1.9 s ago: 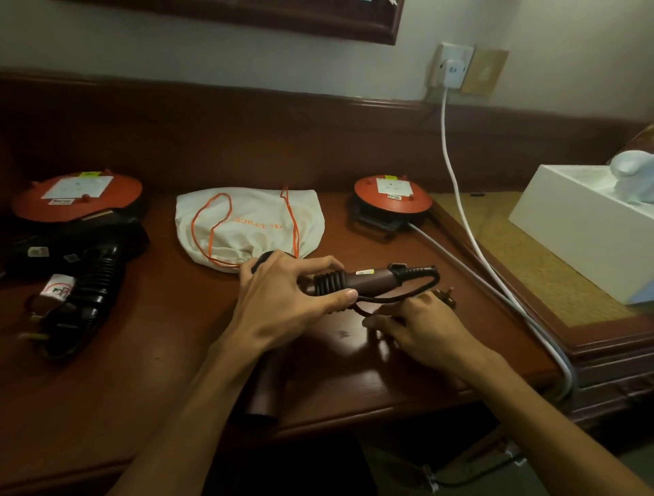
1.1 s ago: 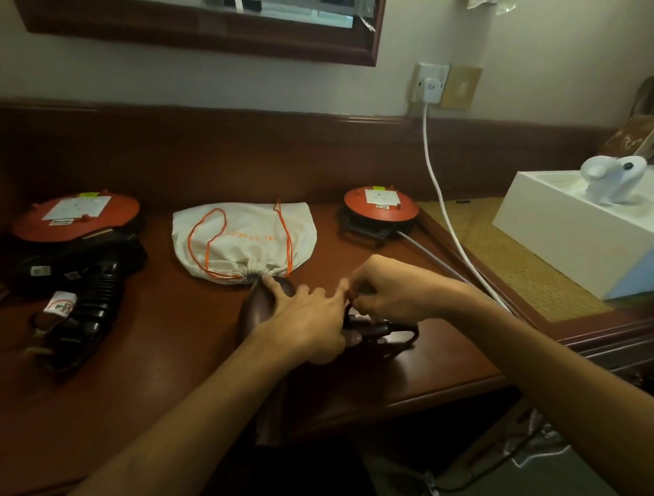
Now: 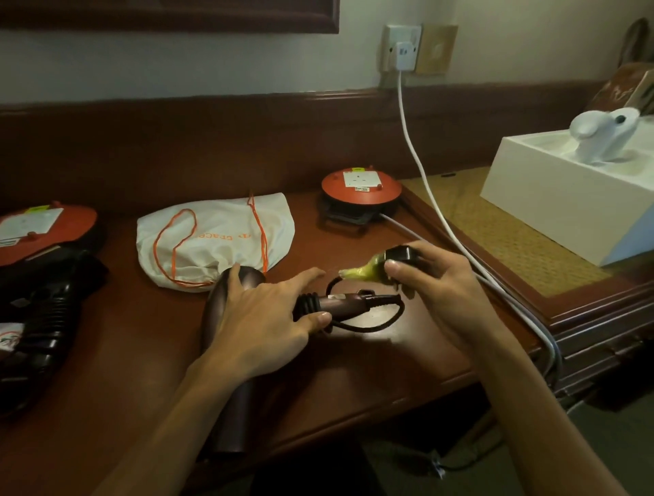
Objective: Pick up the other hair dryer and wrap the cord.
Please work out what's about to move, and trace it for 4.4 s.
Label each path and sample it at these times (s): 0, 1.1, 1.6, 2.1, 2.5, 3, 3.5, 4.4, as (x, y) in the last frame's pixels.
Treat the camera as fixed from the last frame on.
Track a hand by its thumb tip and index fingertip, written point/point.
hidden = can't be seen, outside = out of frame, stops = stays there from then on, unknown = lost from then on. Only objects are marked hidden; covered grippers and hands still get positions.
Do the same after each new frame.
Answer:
metallic purple hair dryer: (261, 317) (255, 305) (253, 306) (251, 307) (259, 313) (264, 311) (299, 287) (394, 231)
left hand: (330, 301)/(321, 258) (309, 266)/(303, 249) (311, 264)/(301, 248) (319, 272)/(311, 257) (344, 292)/(327, 279) (302, 295)/(287, 249) (305, 305)/(298, 242) (382, 245)/(391, 201)
right hand: (390, 268)/(381, 263) (363, 272)/(345, 267) (379, 267)/(359, 256) (381, 278)/(364, 286) (373, 311)/(397, 266) (366, 326)/(374, 278) (345, 325)/(347, 298) (401, 261)/(404, 229)

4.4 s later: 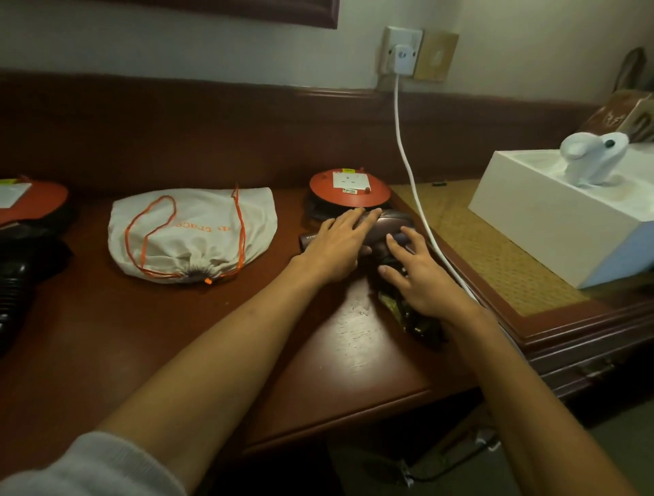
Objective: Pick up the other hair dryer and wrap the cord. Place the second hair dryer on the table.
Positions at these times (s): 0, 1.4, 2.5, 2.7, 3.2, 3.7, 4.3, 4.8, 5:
white bag with orange drawstrings: (192, 232) (182, 213) (177, 220) (175, 221) (171, 221) (172, 222) (181, 218) (174, 224) (176, 231)
left hand: (364, 250)/(377, 206) (185, 260)/(189, 243) (157, 257)/(174, 224) (124, 250)/(130, 228) (97, 252)/(117, 233) (99, 258)/(116, 234) (94, 261)/(88, 232) (71, 271)/(59, 253) (75, 277)/(75, 254)
right hand: (380, 268)/(387, 236) (205, 245)/(213, 242) (219, 261)/(214, 215) (251, 235)/(248, 226) (247, 232)/(249, 221) (252, 236)/(252, 212) (270, 231)/(270, 209) (273, 241)/(279, 223) (277, 257)/(275, 242)

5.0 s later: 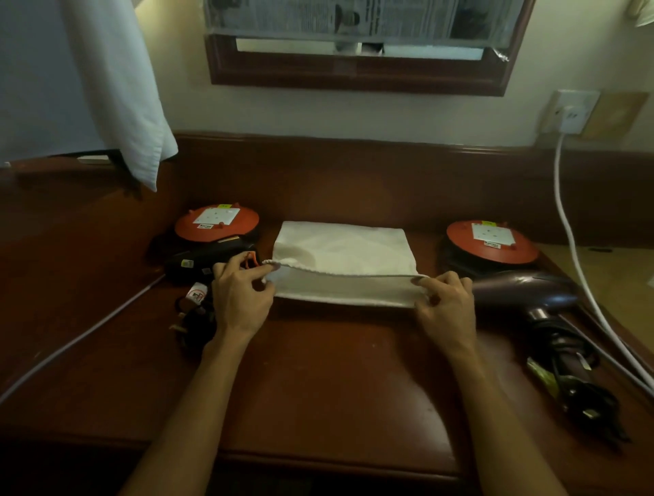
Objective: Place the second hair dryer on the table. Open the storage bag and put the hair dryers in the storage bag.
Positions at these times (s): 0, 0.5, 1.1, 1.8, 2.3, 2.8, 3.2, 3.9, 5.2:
metallic purple hair dryer: (533, 298) (533, 298) (529, 300) (502, 311) (400, 305) (404, 298) (395, 286) (410, 274) hidden
white bag with orange drawstrings: (344, 260) (343, 282) (358, 282) (363, 296) (366, 316) (367, 332) (384, 349) (390, 332) (370, 295)
left hand: (269, 282)/(271, 265) (353, 308)/(349, 294) (387, 298)/(381, 297) (392, 262)/(388, 264) (405, 268)/(405, 264) (419, 268)/(420, 266) (439, 264)/(437, 260) (435, 241)/(436, 233) (362, 293)/(345, 268)
right hand: (419, 297)/(417, 283) (425, 318)/(418, 310) (520, 315)/(536, 274) (503, 356)/(538, 284) (397, 331)/(405, 272) (403, 356)/(423, 296) (379, 293)/(389, 280) (418, 321)/(422, 283) (381, 300)/(380, 267)

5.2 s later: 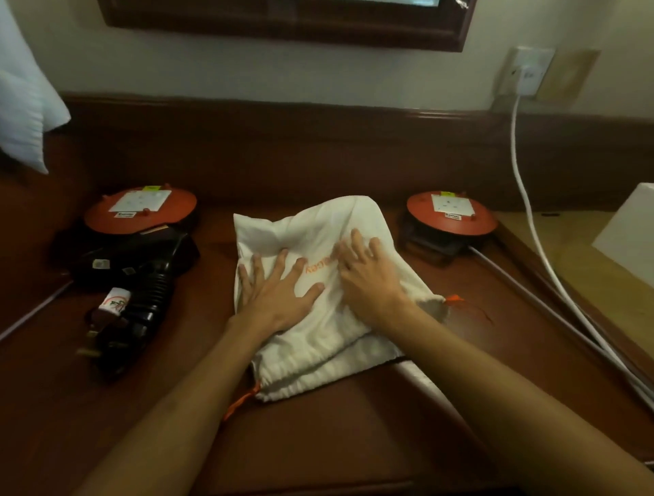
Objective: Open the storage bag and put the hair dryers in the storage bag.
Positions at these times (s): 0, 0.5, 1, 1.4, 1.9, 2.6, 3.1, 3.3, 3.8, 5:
black hair dryer: (149, 283) (149, 283) (149, 283) (149, 283) (149, 283) (145, 279) (188, 281) (266, 267) (421, 288) (334, 321)
white bag with orange drawstrings: (327, 291) (326, 287) (326, 282) (307, 279) (310, 302) (306, 342) (316, 373) (316, 373) (316, 373) (331, 358)
left hand: (321, 281)/(301, 252) (318, 284)/(302, 252) (321, 287)/(302, 256) (282, 261)/(268, 238) (276, 315)/(274, 292) (160, 311)/(118, 285) (198, 322)/(171, 285) (279, 323)/(244, 263) (330, 347)/(327, 316) (275, 225)/(276, 215)
right hand: (343, 286)/(339, 249) (347, 279)/(340, 250) (349, 284)/(343, 247) (325, 290)/(327, 291) (305, 312)/(309, 317) (311, 335)/(310, 317) (337, 342)/(338, 320) (324, 312)/(316, 283) (436, 291)/(413, 288) (349, 379)/(336, 304)

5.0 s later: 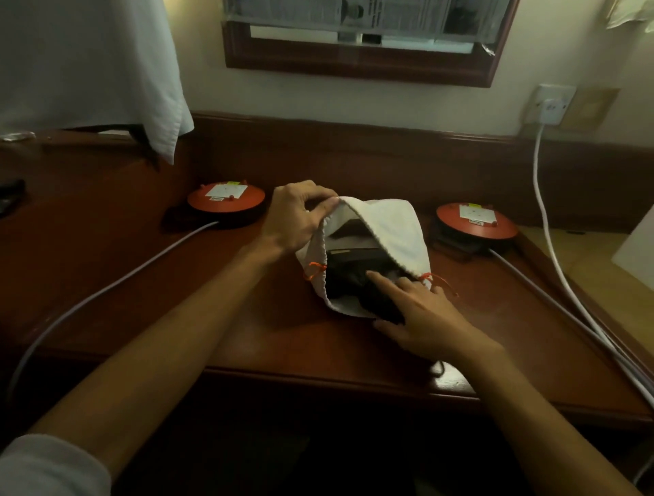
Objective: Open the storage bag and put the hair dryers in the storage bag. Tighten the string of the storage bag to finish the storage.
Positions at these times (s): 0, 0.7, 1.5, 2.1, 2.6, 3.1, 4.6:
white bag with orange drawstrings: (370, 251) (367, 244) (363, 245) (360, 240) (357, 241) (351, 241) (358, 221)
left hand: (335, 199)/(335, 194) (348, 218)/(350, 213) (367, 292)/(359, 284) (279, 284)/(273, 286) (250, 270)/(245, 277) (246, 280)/(243, 285) (248, 225)/(245, 231)
right hand: (376, 317)/(371, 262) (321, 257)/(339, 238) (385, 304)/(390, 290) (446, 295)/(440, 307) (471, 295)/(480, 289) (448, 301)/(451, 312) (454, 267)/(450, 273)

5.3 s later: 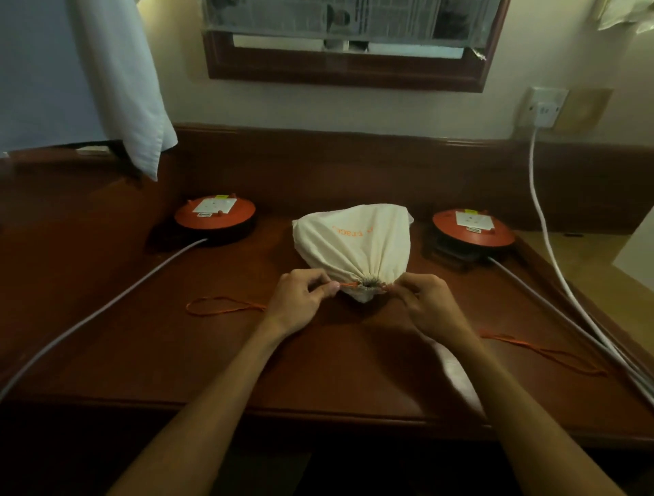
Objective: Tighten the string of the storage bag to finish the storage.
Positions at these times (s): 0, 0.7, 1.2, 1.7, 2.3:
white bag with orange drawstrings: (355, 245) (348, 280) (346, 285) (348, 287) (341, 252)
right hand: (390, 287)/(392, 299) (459, 266)/(453, 269) (391, 211)/(404, 199) (370, 257)/(385, 237) (359, 231)/(369, 212)

